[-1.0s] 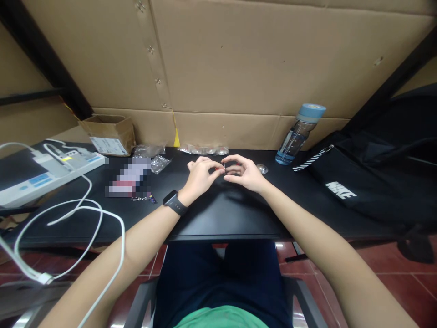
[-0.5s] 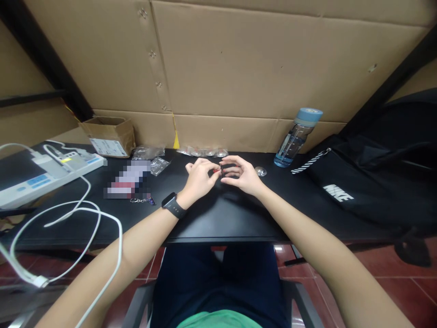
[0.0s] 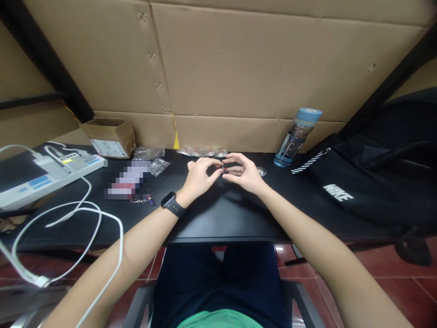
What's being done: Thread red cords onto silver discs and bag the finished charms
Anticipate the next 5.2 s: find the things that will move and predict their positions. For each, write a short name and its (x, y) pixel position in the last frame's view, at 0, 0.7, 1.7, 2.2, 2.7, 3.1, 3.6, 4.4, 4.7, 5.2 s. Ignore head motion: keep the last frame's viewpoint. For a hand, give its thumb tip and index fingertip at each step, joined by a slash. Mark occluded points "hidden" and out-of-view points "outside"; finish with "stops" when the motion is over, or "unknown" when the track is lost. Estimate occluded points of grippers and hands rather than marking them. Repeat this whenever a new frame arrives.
silver disc: (223, 169) (222, 169) (225, 172) (222, 176) (222, 179) (230, 183) (227, 183) (223, 186) stops
red cord: (221, 169) (217, 171) (222, 173) (227, 173) (229, 176) (231, 177) (229, 178) (237, 168) hidden hidden
left hand: (220, 170)/(221, 167) (224, 175)/(220, 161) (225, 182)/(229, 172) (223, 184)/(226, 174) (225, 187)/(226, 181) (228, 191)/(233, 185) (226, 189)/(233, 185) (222, 184)/(223, 187) (224, 182)/(226, 179) (221, 180)/(223, 182)
right hand: (223, 179)/(226, 159) (224, 179)/(223, 162) (227, 174)/(227, 175) (233, 173)/(232, 175) (234, 176)/(233, 177) (233, 176)/(233, 178) (232, 175)/(232, 177) (236, 170)/(235, 167) stops

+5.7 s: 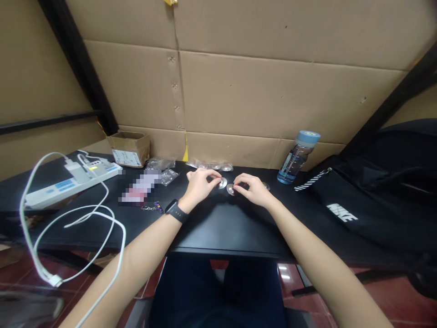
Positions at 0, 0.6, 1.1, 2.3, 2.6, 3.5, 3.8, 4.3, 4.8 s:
silver disc: (223, 183) (223, 183) (227, 184) (228, 183) (227, 185) (232, 186) (239, 178) (245, 176) (241, 182)
silver disc: (231, 190) (233, 181) (230, 184) (229, 183) (228, 185) (234, 186) (242, 179) (247, 177) (243, 182)
red cord: hidden (225, 183) hidden hidden (232, 186) (228, 187) (235, 178) (240, 176) (240, 183)
small clear plastic bag: (168, 176) (168, 176) (168, 176) (168, 176) (168, 176) (175, 174) (212, 170) (229, 191) (228, 190)
left hand: (221, 179)/(221, 179) (223, 180)/(219, 182) (229, 185)/(226, 178) (232, 190)/(229, 178) (230, 192)/(230, 182) (176, 179)/(174, 174) (205, 176)/(206, 177) (229, 212)/(233, 205) (227, 209)/(240, 197)
right hand: (235, 186)/(234, 189) (237, 178)/(238, 181) (232, 181)/(232, 184) (231, 182)/(232, 184) (230, 194)/(228, 185) (233, 194)/(228, 182) (240, 185)/(237, 174) (245, 183)/(241, 170) (244, 190)/(237, 178)

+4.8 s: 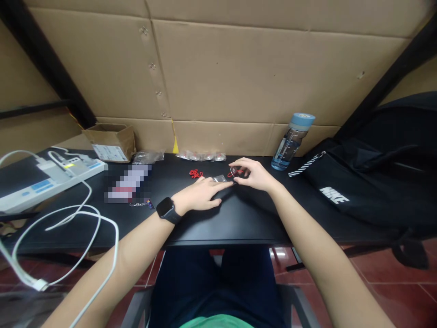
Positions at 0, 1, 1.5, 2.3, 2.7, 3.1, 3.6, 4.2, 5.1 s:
silver disc: (234, 171) (232, 189) (227, 191) (224, 191) (224, 192) (222, 191) (216, 189) stops
silver disc: (235, 171) (234, 188) (228, 190) (226, 190) (224, 191) (222, 190) hidden hidden hidden
red cord: (232, 172) (234, 186) (228, 186) (226, 186) (223, 188) (221, 188) (218, 188) (216, 187) (214, 187)
small clear plastic bag: (219, 180) (224, 192) (221, 192) (218, 193) (220, 192) (220, 191) (217, 188) stops
left hand: (220, 199)/(233, 186) (221, 196)/(218, 191) (221, 196)/(221, 190) (220, 196)/(220, 190) (217, 195)/(220, 189) (218, 195)/(221, 189) (217, 194)/(220, 189) (216, 194)/(220, 188) (207, 182)/(214, 175)
right hand: (237, 179)/(229, 167) (237, 195)/(230, 192) (230, 196)/(225, 190) (225, 198)/(222, 190) (232, 197)/(224, 187) (228, 193)/(225, 184) (223, 191)/(223, 182) (219, 187)/(220, 181) (220, 185)/(228, 188)

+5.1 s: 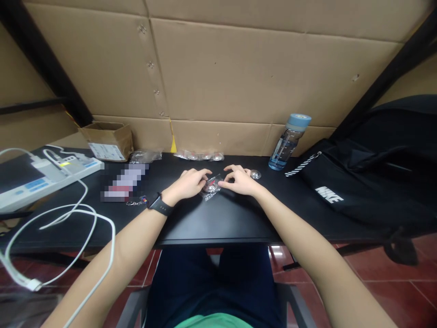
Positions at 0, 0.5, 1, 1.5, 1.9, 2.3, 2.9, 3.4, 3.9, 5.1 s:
silver disc: (212, 188) (213, 195) (213, 198) (213, 197) (213, 198) (216, 194) (214, 195) (219, 189) hidden hidden
small clear plastic bag: (212, 188) (212, 193) (212, 195) (212, 192) (211, 192) (214, 189) (214, 194) (219, 189) (236, 161) (234, 156)
left hand: (204, 181)/(212, 174) (206, 185)/(214, 177) (208, 184)/(214, 175) (208, 185)/(211, 174) (206, 185)/(211, 173) (205, 183)/(211, 175) (213, 196)/(211, 194) (218, 191)/(214, 187) (216, 185)/(218, 179) (159, 161)/(156, 152)
right hand: (218, 185)/(225, 187) (217, 195)/(217, 190) (219, 197)/(214, 193) (220, 188)/(223, 183) (219, 191)/(222, 188) (223, 186)/(222, 185) (219, 197)/(220, 194) (221, 192)/(215, 185) (239, 165)/(237, 163) (249, 174)/(245, 168)

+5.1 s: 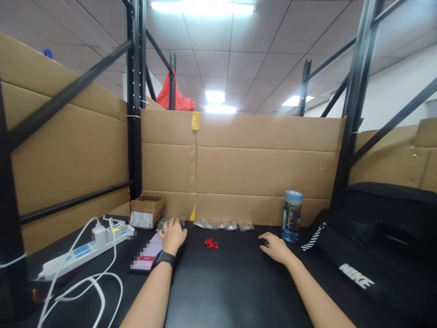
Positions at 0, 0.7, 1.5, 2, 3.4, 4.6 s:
small clear plastic bag: hidden (173, 196) (229, 226) (257, 265) (246, 246) (246, 246)
left hand: (182, 229)/(180, 219) (186, 216)/(181, 197) (232, 250)/(242, 232) (244, 283)/(261, 261) (206, 248)/(209, 233) (213, 246)/(213, 246)
right hand: (264, 246)/(258, 239) (271, 251)/(264, 242) (272, 251)/(265, 243) (271, 253)/(265, 240) (271, 250)/(267, 241) (264, 242)/(261, 233)

